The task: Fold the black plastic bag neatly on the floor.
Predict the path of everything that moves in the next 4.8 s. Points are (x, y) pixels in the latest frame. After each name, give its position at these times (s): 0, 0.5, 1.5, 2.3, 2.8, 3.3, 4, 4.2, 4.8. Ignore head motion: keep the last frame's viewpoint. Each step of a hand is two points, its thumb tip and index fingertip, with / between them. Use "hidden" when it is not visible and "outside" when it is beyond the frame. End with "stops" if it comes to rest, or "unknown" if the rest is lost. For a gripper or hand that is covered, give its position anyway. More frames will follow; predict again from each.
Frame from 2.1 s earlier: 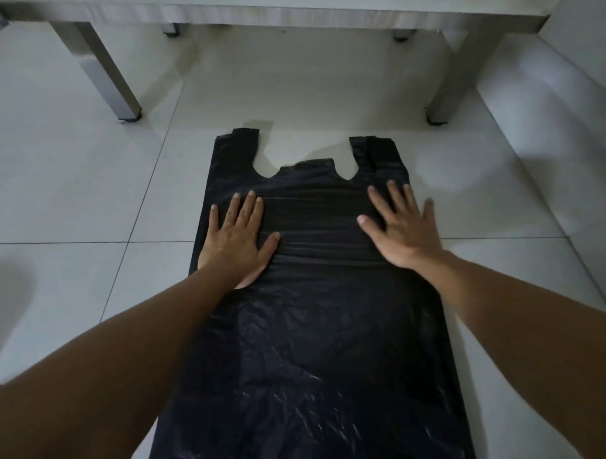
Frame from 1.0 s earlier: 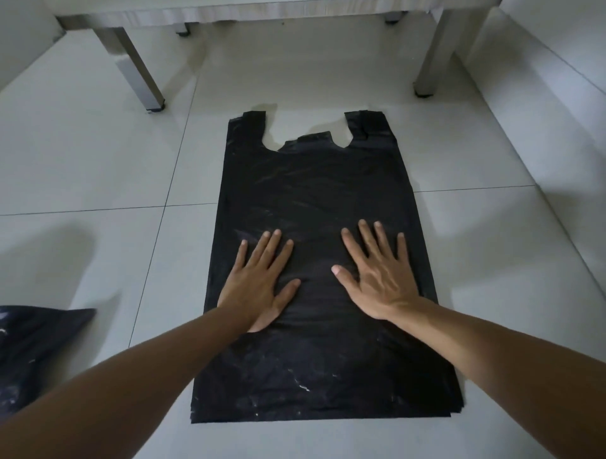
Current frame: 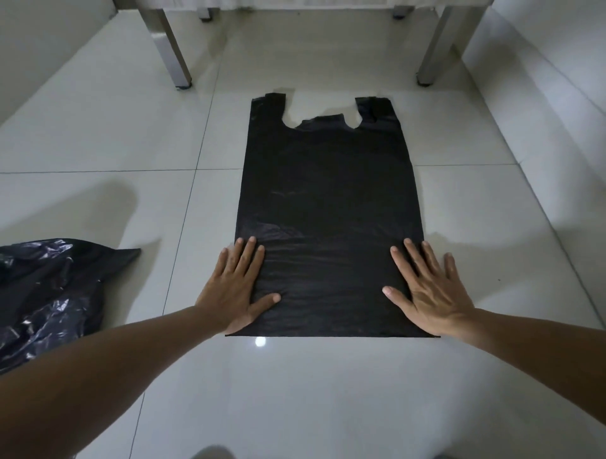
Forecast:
crinkled black plastic bag: (45, 293) (45, 293) (28, 292) (291, 146) (314, 175) (329, 208) (329, 222) stops
left hand: (279, 291)/(260, 246) (153, 259)/(143, 224) (58, 371)/(51, 352) (173, 157)/(219, 186) (245, 218)/(234, 206) (257, 257)/(244, 252) (247, 298)/(227, 275) (243, 300)/(224, 275) (264, 281)/(257, 248)
right hand: (389, 282)/(397, 245) (226, 234)/(236, 205) (56, 209)/(55, 195) (350, 163)/(360, 143) (406, 211)/(425, 200) (415, 281)/(422, 280) (425, 325)/(431, 321) (426, 331)/(434, 328) (417, 299)/(431, 273)

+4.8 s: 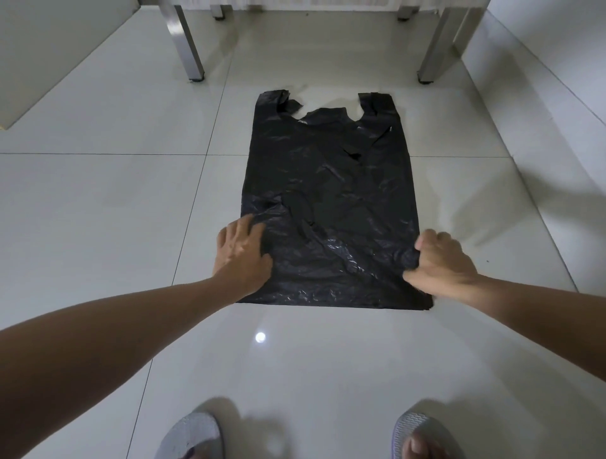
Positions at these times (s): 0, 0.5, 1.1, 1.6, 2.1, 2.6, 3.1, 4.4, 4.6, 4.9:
crinkled black plastic bag: (330, 205) (331, 201) (331, 201) (331, 201) (331, 201) (331, 201) (331, 203) (323, 194) stops
left hand: (267, 253)/(262, 223) (314, 249)/(302, 215) (305, 250)/(291, 211) (323, 212)/(316, 183) (309, 200)/(295, 171) (324, 175)/(315, 150) (323, 172)/(315, 146) (290, 111)/(272, 96) (291, 106)/(270, 86) (266, 99)/(254, 88)
right hand: (408, 274)/(422, 250) (342, 251)/(347, 223) (364, 248)/(375, 220) (340, 204)/(346, 179) (355, 193)/(367, 170) (353, 157)/(363, 145) (372, 108)/(381, 98) (342, 147)/(356, 129) stops

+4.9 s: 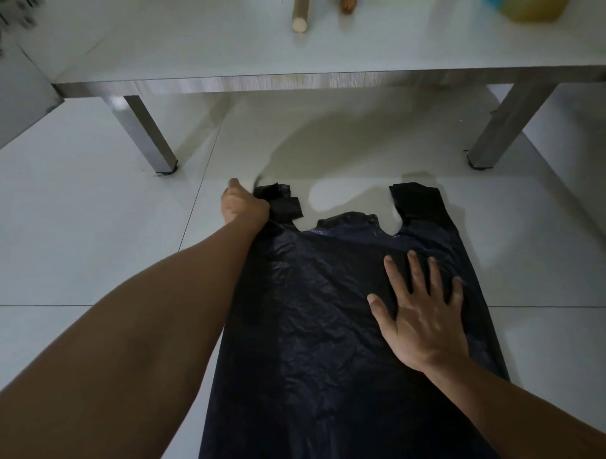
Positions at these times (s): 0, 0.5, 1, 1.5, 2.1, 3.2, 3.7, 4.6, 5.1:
left hand: (255, 203)/(239, 187) (263, 209)/(266, 183) (267, 217)/(276, 211) (267, 195)/(244, 166) (267, 243)/(245, 226) (290, 230)/(276, 206) (324, 330)/(302, 279) (342, 452)/(324, 368) outside/(245, 444)
right hand: (373, 294)/(391, 255) (373, 295)/(390, 256) (371, 295)/(390, 256) (373, 295)/(390, 258) (375, 295)/(392, 253) (373, 295)/(391, 254) (371, 294)/(388, 255) (383, 446)/(388, 366) outside/(442, 449)

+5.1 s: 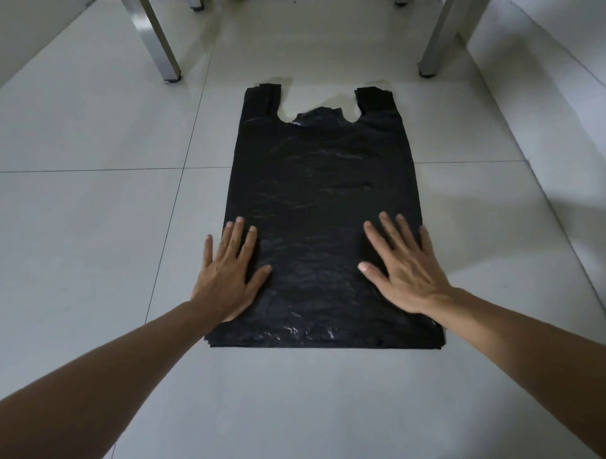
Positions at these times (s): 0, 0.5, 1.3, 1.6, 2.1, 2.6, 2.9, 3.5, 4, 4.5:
crinkled black plastic bag: (324, 220) (324, 220) (328, 224) (334, 224) (333, 247) (333, 247) (333, 247) (328, 234) (336, 217) (332, 225)
left hand: (269, 264)/(252, 227) (280, 346)/(284, 306) (274, 347)/(275, 318) (266, 345)/(270, 330) (311, 319)/(274, 315) (353, 206)/(345, 169) (371, 181)/(364, 150) (376, 183)/(369, 151) stops
right hand: (364, 261)/(369, 222) (380, 349)/(374, 313) (410, 317)/(413, 321) (425, 322)/(435, 328) (422, 334)/(396, 341) (399, 180)/(393, 182) (408, 134)/(410, 139) (382, 116)/(390, 120) (394, 114)/(389, 106) (408, 174)/(383, 159)

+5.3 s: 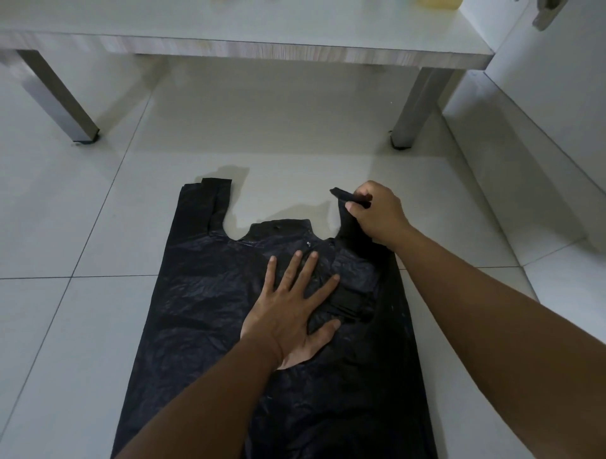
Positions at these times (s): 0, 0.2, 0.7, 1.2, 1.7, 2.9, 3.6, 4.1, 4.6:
crinkled black plastic bag: (276, 360) (275, 361) (279, 368) (279, 368) (284, 360) (288, 361) (288, 367) (293, 374) (292, 382)
left hand: (339, 318)/(339, 269) (339, 319)/(338, 267) (311, 310)/(301, 257) (274, 281)/(272, 258) (202, 220)/(168, 206) (211, 222)/(183, 197) (199, 212)/(197, 190) (202, 323)/(204, 307) (240, 296)/(215, 253)
right hand: (348, 205)/(354, 201) (353, 222)/(373, 184) (385, 237)/(374, 216) (312, 257)/(333, 225) (309, 259)/(335, 227) (310, 259)/(334, 227) (310, 259)/(335, 228) (313, 255)/(333, 225) (305, 275)/(324, 238)

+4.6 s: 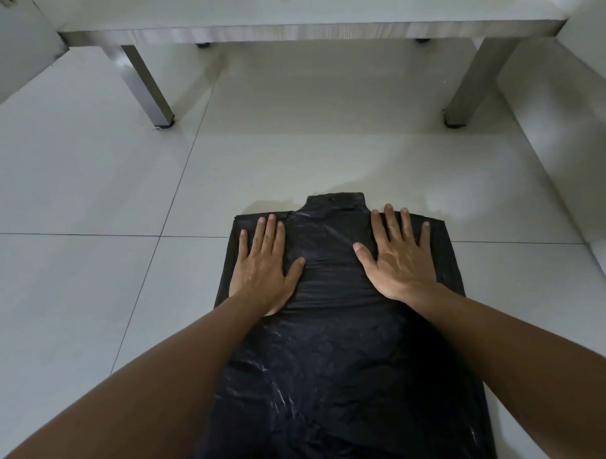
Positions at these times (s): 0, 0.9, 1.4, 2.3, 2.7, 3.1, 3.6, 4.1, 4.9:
flat stack of black plastic bags: hidden hidden hidden (341, 420) (338, 428) (340, 419) (340, 428) (340, 405) hidden
crinkled black plastic bag: (343, 336) (343, 336) (343, 336) (341, 336) (340, 339) (341, 340) (342, 354) (342, 351) (342, 366)
left hand: (301, 256)/(277, 219) (340, 328)/(330, 269) outside outside outside outside outside outside/(214, 455) (256, 307)/(253, 293)
right hand: (358, 242)/(376, 210) (366, 331)/(370, 282) outside outside outside outside outside outside/(441, 451) (422, 305)/(427, 304)

